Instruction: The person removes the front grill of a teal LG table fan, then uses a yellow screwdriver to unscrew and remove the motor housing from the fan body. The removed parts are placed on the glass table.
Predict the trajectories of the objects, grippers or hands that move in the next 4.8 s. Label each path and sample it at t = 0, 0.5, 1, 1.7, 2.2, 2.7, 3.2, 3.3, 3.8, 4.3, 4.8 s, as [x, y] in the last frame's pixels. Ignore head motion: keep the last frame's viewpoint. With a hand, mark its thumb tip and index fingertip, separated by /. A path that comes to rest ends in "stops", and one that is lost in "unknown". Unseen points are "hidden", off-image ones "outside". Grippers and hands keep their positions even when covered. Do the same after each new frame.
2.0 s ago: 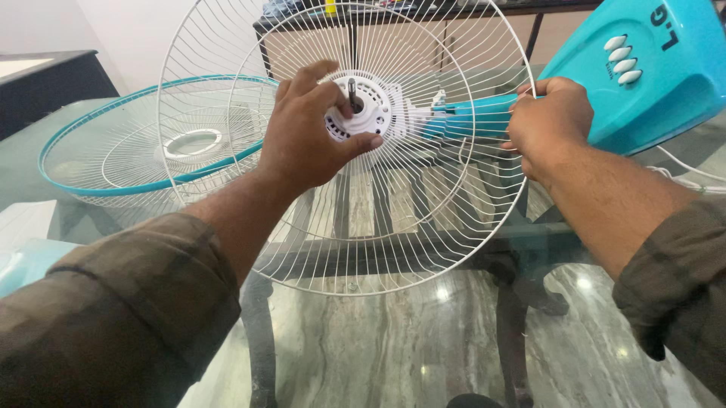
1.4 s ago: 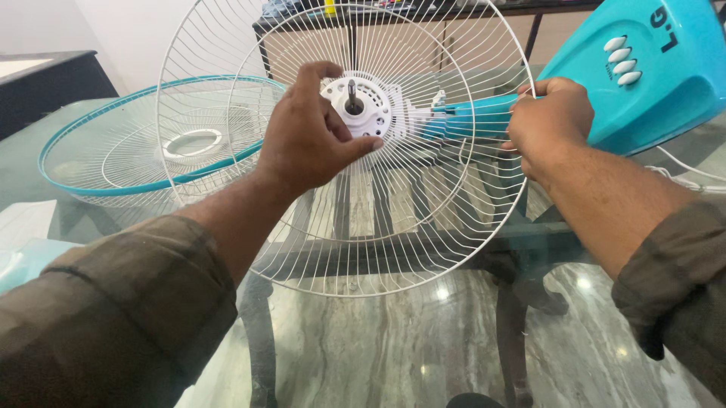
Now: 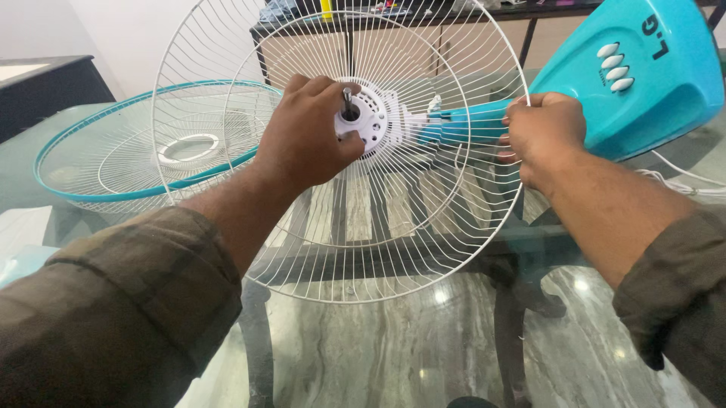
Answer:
left hand: [356, 139]/[348, 95] [356, 145]/[359, 83] [357, 147]/[351, 71] [345, 136]/[320, 73] [369, 138]/[320, 80] [361, 137]/[317, 145] [368, 145]/[329, 133] [362, 144]/[320, 156] [353, 136]/[322, 61] [366, 115]/[343, 79] [360, 133]/[354, 88]
right hand: [509, 109]/[509, 108] [527, 133]/[473, 160] [491, 181]/[471, 179] [491, 177]/[474, 176] stops

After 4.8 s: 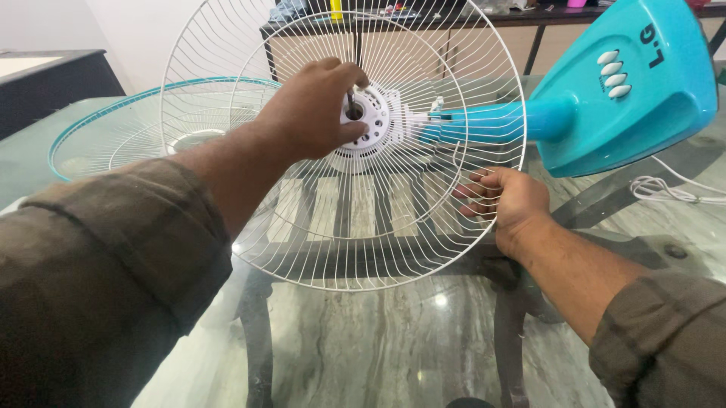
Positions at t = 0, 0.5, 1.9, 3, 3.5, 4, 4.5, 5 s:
white plastic lock nut: [354, 113] [352, 112] hidden [355, 110] [354, 118] [340, 97] hidden hidden
left hand: [365, 131]/[360, 88] [351, 135]/[358, 78] [350, 135]/[386, 96] [360, 138]/[338, 91] [357, 142]/[368, 72] [346, 121]/[338, 62] [174, 28]/[192, 3] [200, 140]/[153, 133]

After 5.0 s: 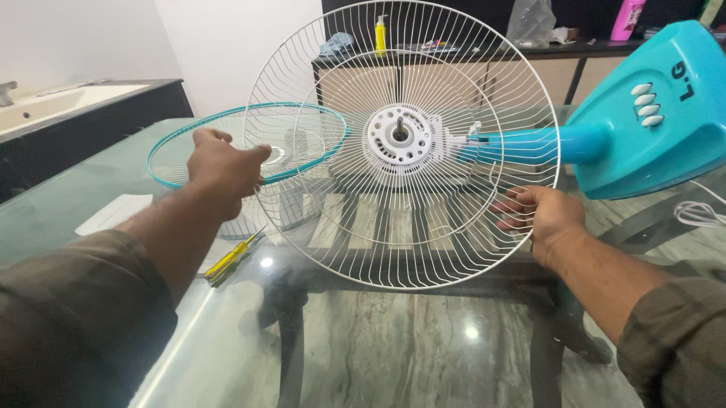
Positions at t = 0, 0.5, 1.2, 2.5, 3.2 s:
white wire fan grill: [400, 139] [393, 139] [407, 158] [386, 108] [415, 80]
teal table fan body with white motor: [569, 144] [569, 144] [567, 139] [563, 151] [570, 161]
left hand: [263, 151]/[225, 144] [250, 147]/[253, 143] [253, 147]/[257, 146] [237, 151]/[240, 155] [230, 114]/[266, 135]
right hand: [524, 196]/[512, 192] [560, 157]/[546, 172] [637, 139]/[703, 150] [613, 177]/[602, 188] [576, 63]/[533, 74]

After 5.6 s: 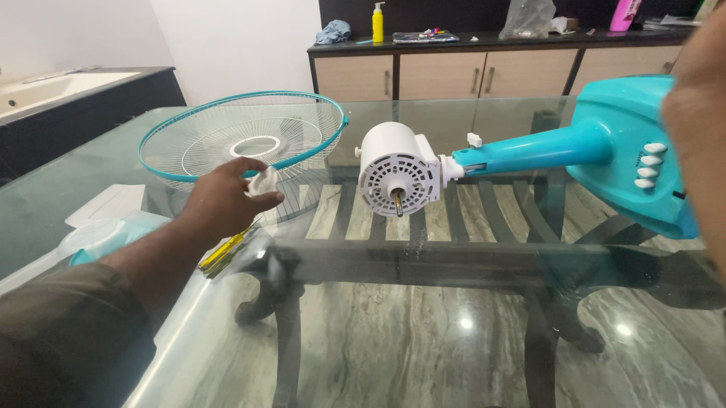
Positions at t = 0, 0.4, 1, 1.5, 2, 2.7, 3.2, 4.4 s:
white plastic lock nut: [262, 182] [361, 171] [272, 198] [254, 210] [251, 208] stops
left hand: [287, 200]/[267, 168] [369, 202]/[363, 148] [272, 193]/[272, 187] [246, 216]/[247, 208] [243, 213]/[235, 218] [399, 218]/[403, 202] [407, 191]/[406, 183] [363, 107]/[366, 109]

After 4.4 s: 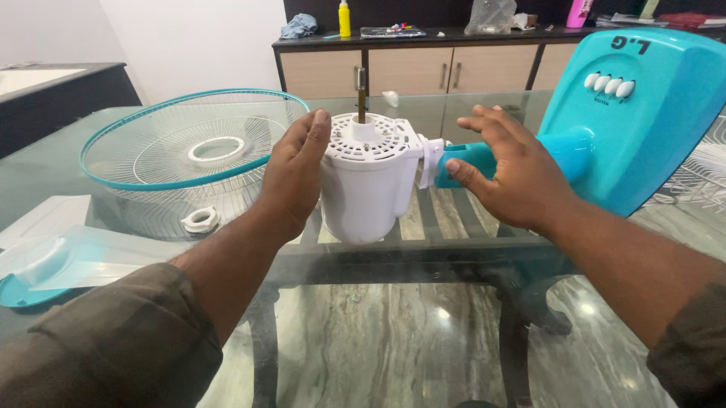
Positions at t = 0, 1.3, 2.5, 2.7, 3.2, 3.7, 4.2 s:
teal table fan body with white motor: [547, 156] [535, 171] [527, 169] [527, 169] [539, 168] [538, 163] [535, 161]
yellow screwdriver: [184, 267] [184, 267] [368, 174] [379, 163] [442, 102] [435, 88] [424, 81]
left hand: [321, 117]/[327, 116] [205, 245]/[195, 242] [336, 170]/[332, 172] [338, 169]/[333, 176] [386, 155]/[333, 116] [387, 164]/[335, 126] [383, 164]/[333, 129]
right hand: [452, 168]/[467, 123] [411, 163]/[430, 134] [372, 189]/[362, 167] [387, 167]/[375, 155] [454, 78]/[440, 94] [428, 81]/[431, 74] [410, 80]/[422, 65]

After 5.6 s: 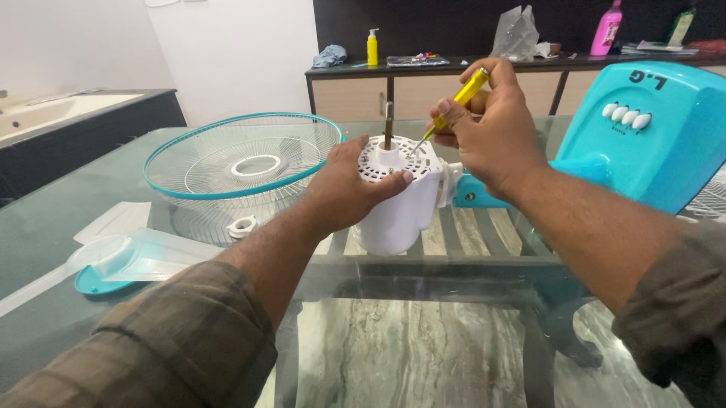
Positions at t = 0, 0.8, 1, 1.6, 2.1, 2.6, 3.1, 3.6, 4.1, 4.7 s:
yellow screwdriver: [454, 105] [507, 203] [500, 209] [480, 216] [445, 240] [413, 275] [424, 274] [420, 275] stops
left hand: [408, 179]/[361, 140] [421, 250]/[366, 152] [408, 260]/[372, 160] [398, 248]/[366, 159] [375, 257]/[338, 232] [405, 299]/[384, 267] [428, 324]/[401, 263] [433, 330]/[401, 256] [431, 319]/[407, 258] [435, 317]/[405, 261]
right hand: [441, 100]/[460, 81] [524, 176]/[515, 181] [517, 183]/[508, 185] [496, 195]/[486, 190] [450, 224]/[450, 234] [415, 282]/[426, 278] [425, 276]/[417, 271] [417, 265]/[404, 271] [416, 261]/[405, 269] [415, 258]/[403, 270]

